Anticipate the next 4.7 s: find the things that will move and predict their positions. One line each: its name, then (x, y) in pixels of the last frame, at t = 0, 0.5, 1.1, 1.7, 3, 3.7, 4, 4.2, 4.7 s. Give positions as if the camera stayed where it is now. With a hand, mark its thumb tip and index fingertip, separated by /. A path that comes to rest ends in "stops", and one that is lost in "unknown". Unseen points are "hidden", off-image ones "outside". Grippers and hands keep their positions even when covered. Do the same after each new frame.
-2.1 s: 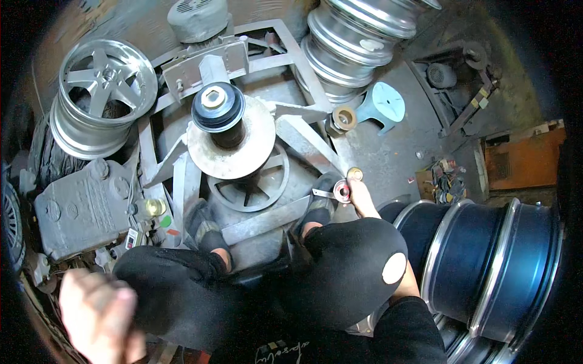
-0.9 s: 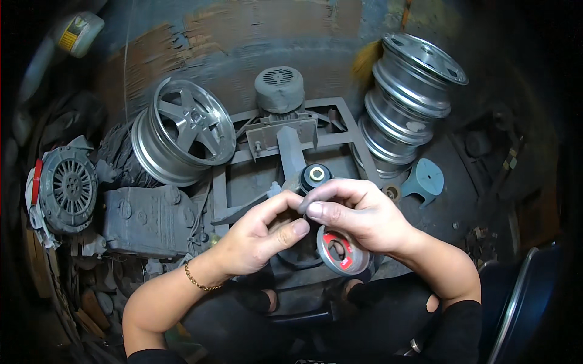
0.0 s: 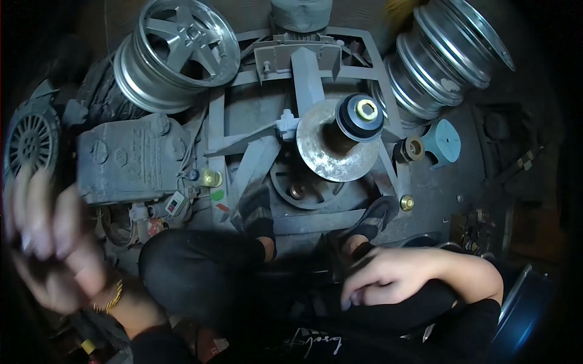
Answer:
flat metal scraper blade: (172, 191) (59, 232) (35, 209) hidden hidden hidden hidden hidden (500, 197)
left hand: (31, 239)/(29, 190) (38, 228)/(48, 225) (21, 217)/(26, 201) (223, 238)/(208, 228) (216, 153)/(219, 145) (238, 152)/(236, 148) (230, 154)/(228, 149) (225, 152)/(225, 145) (210, 144)/(211, 136)
right hand: (363, 299)/(351, 305) (352, 271)/(352, 268) (482, 320)/(485, 293) (257, 267)/(228, 211) (439, 155)/(432, 156) (459, 195)/(451, 194) (463, 197)/(457, 193) (471, 205)/(466, 200) (499, 220)/(495, 211)

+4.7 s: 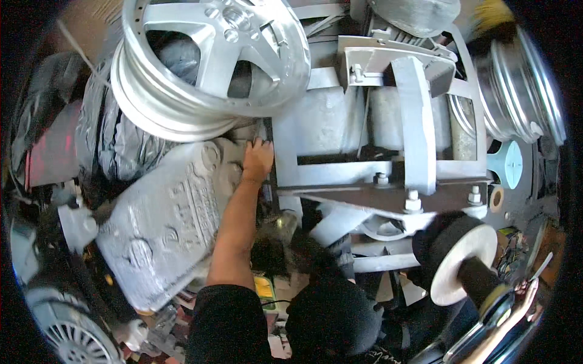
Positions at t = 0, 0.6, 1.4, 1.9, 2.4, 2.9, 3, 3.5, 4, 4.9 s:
flat metal scraper blade: (540, 268) (521, 263) (461, 362) outside outside outside outside outside outside hidden
left hand: (268, 156)/(268, 143) (283, 300)/(279, 287) unknown
right hand: (531, 289)/(532, 278) (516, 279)/(516, 273) (468, 359)/(473, 362) outside outside outside outside unknown

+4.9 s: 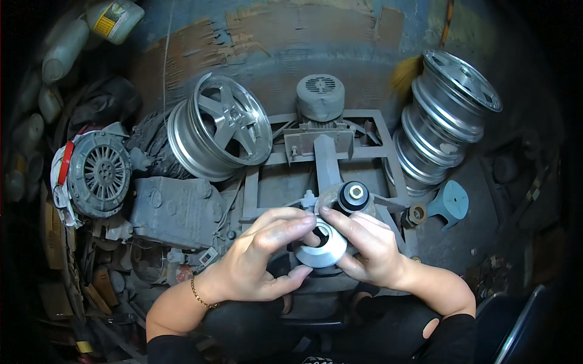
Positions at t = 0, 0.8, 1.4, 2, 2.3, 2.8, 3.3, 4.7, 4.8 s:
round metal cap with red tape inside: (320, 244) (318, 234) (316, 230) (314, 221) (313, 216) (312, 209) (319, 208) (326, 226) (327, 229)
flat metal scraper blade: hidden (279, 256) (290, 259) (284, 238) (281, 226) (275, 206) (286, 207) (320, 223) (323, 227)
left hand: (307, 270)/(313, 218) (249, 252)/(275, 244) (267, 281)/(270, 268) (287, 208)/(272, 199) (293, 210)/(279, 200) (268, 214)/(270, 206) (282, 212)/(281, 178) (301, 241)/(315, 223) (305, 244)/(319, 226)
right hand: (332, 247)/(325, 206) (315, 228)/(307, 204) (310, 225)/(297, 212) (337, 214)/(335, 216) (338, 212)/(337, 211) (324, 204)/(320, 210) (340, 188)/(323, 207) (346, 241)/(331, 219) (349, 238)/(330, 220)

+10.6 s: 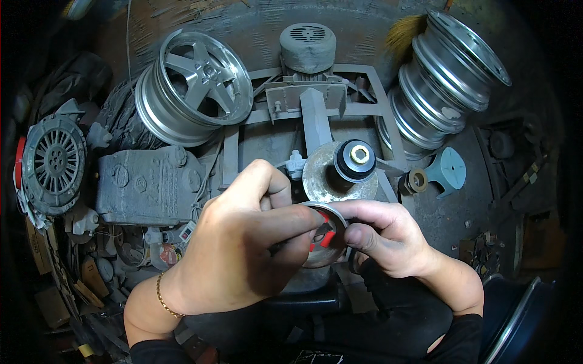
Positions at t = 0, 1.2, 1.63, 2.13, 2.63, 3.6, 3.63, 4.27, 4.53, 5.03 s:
round metal cap with red tape inside: (319, 234) (320, 240) (317, 238) (314, 239) (314, 238) (337, 232) (337, 232) (335, 210) stops
left hand: (297, 238)/(314, 223) (303, 248)/(325, 228) (304, 249)/(328, 238) (299, 258)/(329, 248) (291, 259)/(317, 241) (320, 236)/(319, 231) (322, 237)/(321, 233) (332, 241)/(330, 229) (336, 242)/(332, 231) (335, 245)/(333, 228)
right hand: (342, 235)/(316, 210) (341, 239)/(317, 219) (341, 240)/(318, 214) (343, 245)/(324, 211) (340, 244)/(322, 213) (357, 204)/(348, 189) (357, 203)/(347, 187) (351, 204)/(356, 192) stops

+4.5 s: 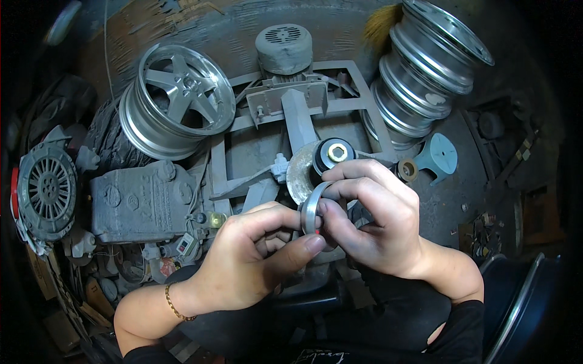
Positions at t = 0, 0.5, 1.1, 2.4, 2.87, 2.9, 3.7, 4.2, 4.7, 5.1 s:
round metal cap with red tape inside: (316, 213) (315, 214) (315, 215) (315, 218) (303, 215) (298, 214) (283, 213) (309, 247) (341, 226) (347, 239)
flat metal scraper blade: hidden hidden hidden hidden hidden hidden (234, 267) (247, 270) (274, 225) (321, 236)
small red tape backing piece: hidden hidden hidden (324, 206) (356, 191) (365, 186) hidden hidden hidden hidden
left hand: (318, 244)/(315, 233) (317, 247)/(315, 230) (317, 247)/(315, 233) (306, 243)/(306, 238) (286, 227)/(291, 226) (282, 225)/(288, 224) (258, 224)/(271, 218) (282, 236)/(295, 242) (259, 239)/(255, 200) (299, 257)/(301, 235)
right hand: (331, 205)/(335, 191) (329, 207)/(335, 192) (330, 207)/(335, 196) (332, 211)/(336, 197) (368, 190)/(367, 185) (376, 182)/(374, 179) (416, 142)/(418, 141) (334, 277)/(299, 199) (336, 263)/(341, 178) (319, 260)/(354, 191)

